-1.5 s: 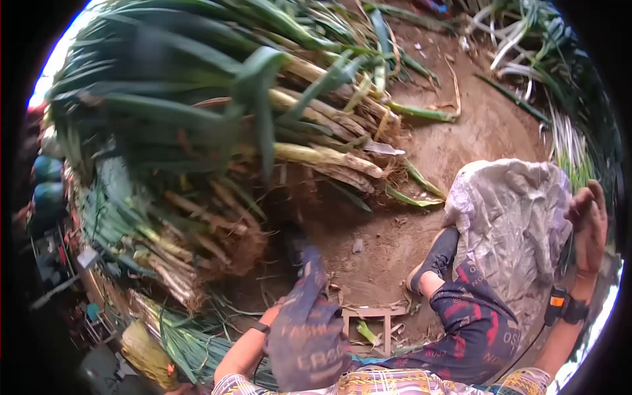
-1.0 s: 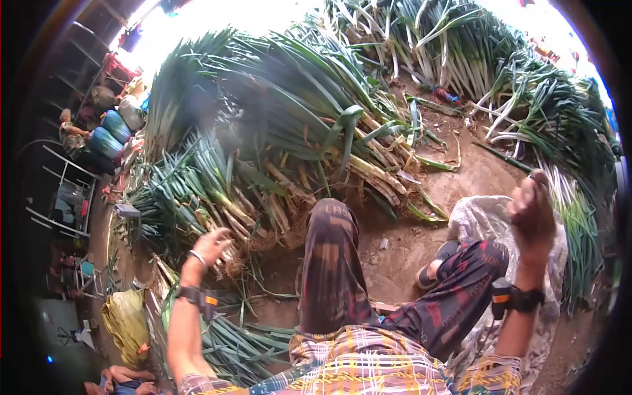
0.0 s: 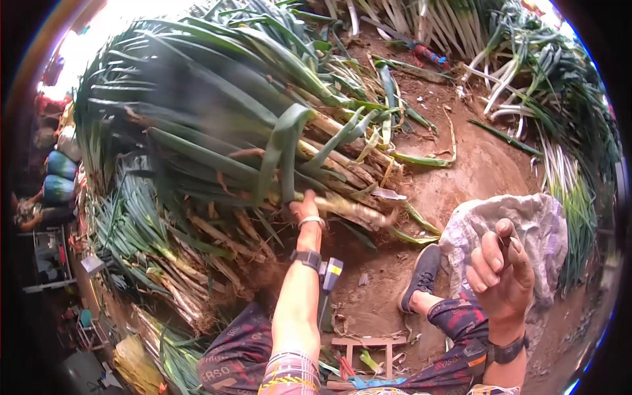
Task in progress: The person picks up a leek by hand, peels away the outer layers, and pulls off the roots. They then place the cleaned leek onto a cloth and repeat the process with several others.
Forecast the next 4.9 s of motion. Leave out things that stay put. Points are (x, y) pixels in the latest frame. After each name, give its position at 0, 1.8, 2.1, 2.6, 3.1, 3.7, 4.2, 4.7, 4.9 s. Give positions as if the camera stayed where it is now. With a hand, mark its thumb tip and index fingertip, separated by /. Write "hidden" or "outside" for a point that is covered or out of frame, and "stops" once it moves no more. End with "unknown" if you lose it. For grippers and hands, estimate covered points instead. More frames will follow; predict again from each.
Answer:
large leek with long white stalk: (294, 198) (356, 244) (309, 241) (427, 302) (365, 365) (364, 373) (378, 345) (435, 312) (446, 343)
left hand: (311, 190)/(304, 200) (354, 367)/(348, 360) (335, 381)/(328, 375) (393, 394)/(389, 371) outside (344, 351)/(358, 341) (371, 378)/(362, 368) outside outside
right hand: (520, 239)/(500, 223) (344, 339)/(340, 335) (384, 330)/(392, 304) (477, 327)/(459, 314) outside/(349, 373) outside/(356, 384) (378, 375)/(366, 353) (471, 315)/(454, 281) (480, 347)/(479, 318)

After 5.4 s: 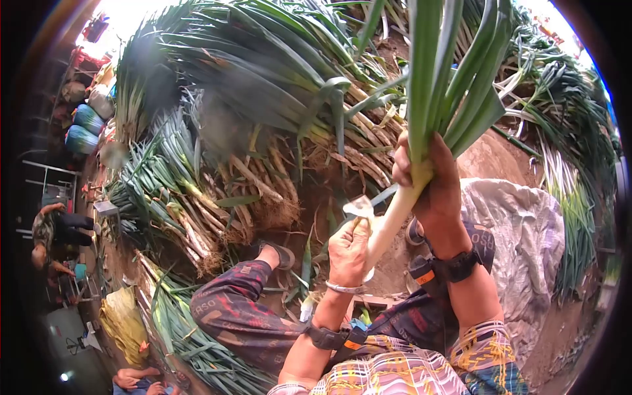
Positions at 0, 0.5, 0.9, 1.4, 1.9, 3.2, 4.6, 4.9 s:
large leek with long white stalk: (421, 173) (430, 148) (341, 231) (341, 231) (341, 231) (341, 231) (407, 149) (440, 148)
left hand: (366, 221)/(374, 222) (297, 299)/(298, 286) (161, 385)/(150, 348) outside/(170, 367) (207, 350)/(188, 351) (217, 360)/(181, 345) (385, 217)/(378, 206) (388, 240)/(379, 220)
right hand: (439, 133)/(415, 129) (449, 113)/(438, 104) (295, 186)/(260, 188) (171, 345)/(173, 354) (189, 343)/(190, 351) (326, 255)/(310, 251) (462, 144)/(457, 141) (424, 150)/(421, 137)

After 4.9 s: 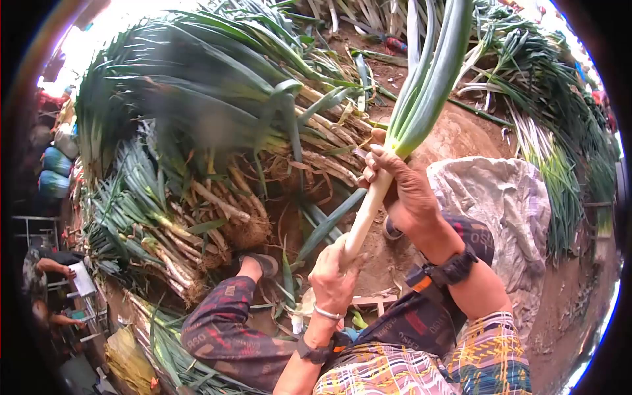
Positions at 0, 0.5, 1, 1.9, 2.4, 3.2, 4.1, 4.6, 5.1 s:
large leek with long white stalk: (392, 158) (424, 168) (439, 161) (420, 135) (399, 146) (374, 123) (347, 137) (329, 162) (335, 152)
left hand: (359, 253)/(345, 235) (363, 229)/(357, 218) (293, 279)/(292, 265) (346, 280)/(349, 266) (311, 356)/(308, 351) (325, 304)/(325, 282) (307, 357)/(306, 348) (299, 343)/(281, 294) (317, 309)/(303, 287)
right hand: (379, 154)/(375, 136) (379, 152)/(390, 140) (409, 127)/(408, 129) (411, 121)/(394, 118) (368, 129)/(373, 135) (373, 107)/(377, 107) (360, 113)/(353, 118) (385, 100)/(384, 108) (345, 128)/(357, 120)

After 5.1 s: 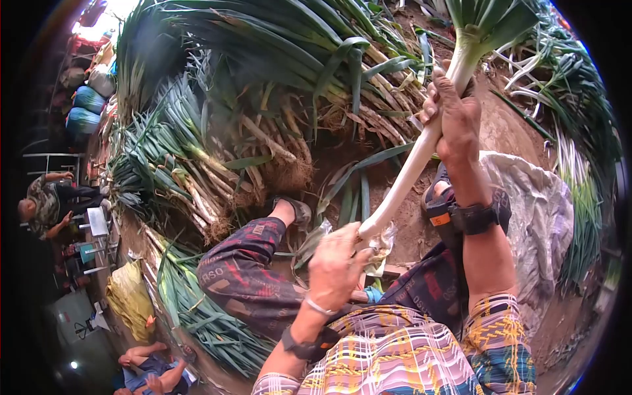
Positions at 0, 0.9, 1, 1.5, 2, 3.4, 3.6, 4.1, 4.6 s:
large leek with long white stalk: (464, 61) (456, 57) (457, 56) (453, 60) (489, 61) (481, 78) (477, 76) (473, 74) (455, 76)
left hand: (365, 250)/(356, 223) (364, 252)/(367, 242) (370, 254)/(370, 243) (370, 254)/(369, 241) (331, 255)/(336, 239) (365, 268)/(369, 254) (371, 273)/(372, 260) (374, 274)/(376, 262) (376, 267)/(377, 249)
right hand: (438, 71)/(444, 71) (443, 70)/(436, 62) (445, 71)/(437, 62) (439, 72)/(432, 65) (492, 73)/(467, 57) (476, 74)/(461, 60) (473, 75)/(455, 59) (473, 76)/(454, 59) (453, 82)/(429, 63)

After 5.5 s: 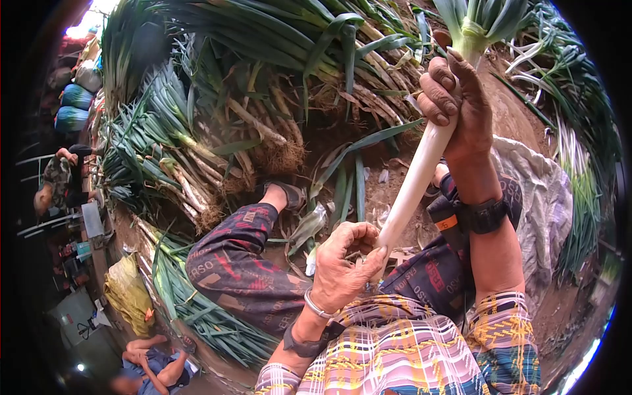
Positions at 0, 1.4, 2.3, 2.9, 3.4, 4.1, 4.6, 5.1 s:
large leek with long white stalk: (466, 54) (489, 62) (468, 57) (480, 64) (444, 68) (462, 97) (459, 100) (481, 105)
left hand: (382, 250)/(376, 237) (376, 254)/(353, 218) (377, 251)/(373, 238) (373, 254)/(371, 244) (348, 312)/(334, 271) (316, 324)/(308, 302) (308, 327)/(306, 308) (297, 314)/(305, 295)
right hand: (459, 57)/(434, 36) (466, 58)/(465, 49) (474, 60)/(438, 42) (487, 62)/(442, 41) (432, 70)/(390, 48) (449, 94)/(437, 80) (432, 103)/(423, 88) (479, 104)/(472, 87)

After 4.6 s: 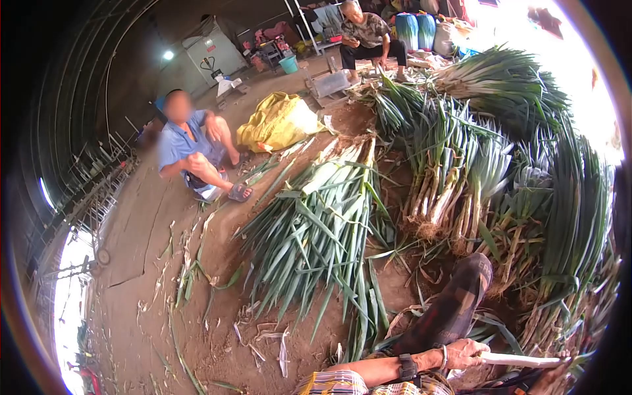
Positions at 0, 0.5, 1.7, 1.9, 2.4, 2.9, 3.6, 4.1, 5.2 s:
large leek with long white stalk: (563, 362) (564, 371) hidden hidden hidden outside stops
leek with dirty brown outer skin: hidden hidden hidden hidden hidden hidden (539, 278) (544, 289) (582, 328)
left hand: (480, 363)/(484, 354) (489, 352)/(491, 350) unknown
right hand: (567, 349)/(569, 343) (571, 364)/(574, 359) unknown

